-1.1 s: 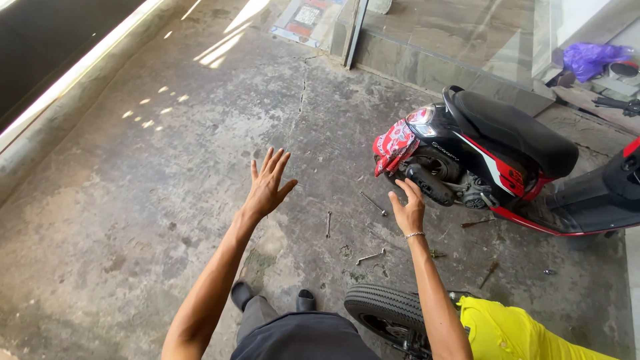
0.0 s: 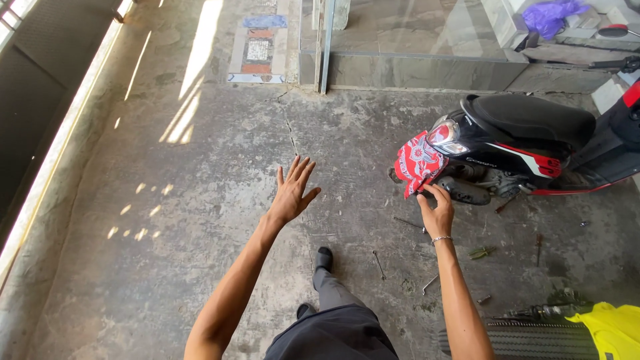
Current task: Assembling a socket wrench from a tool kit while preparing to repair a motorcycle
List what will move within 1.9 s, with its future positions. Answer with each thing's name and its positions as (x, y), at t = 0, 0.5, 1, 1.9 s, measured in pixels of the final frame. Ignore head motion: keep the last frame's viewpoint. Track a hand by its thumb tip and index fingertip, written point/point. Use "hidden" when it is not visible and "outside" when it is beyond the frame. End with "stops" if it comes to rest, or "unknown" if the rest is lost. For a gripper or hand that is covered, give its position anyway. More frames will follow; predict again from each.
left hand: (320, 189)/(313, 161) (316, 126)/(313, 100) (331, 86)/(332, 65) (361, 46)/(373, 32)
right hand: (419, 196)/(425, 186) (412, 142)/(418, 136) (402, 119)/(408, 113) (403, 96)/(411, 96)

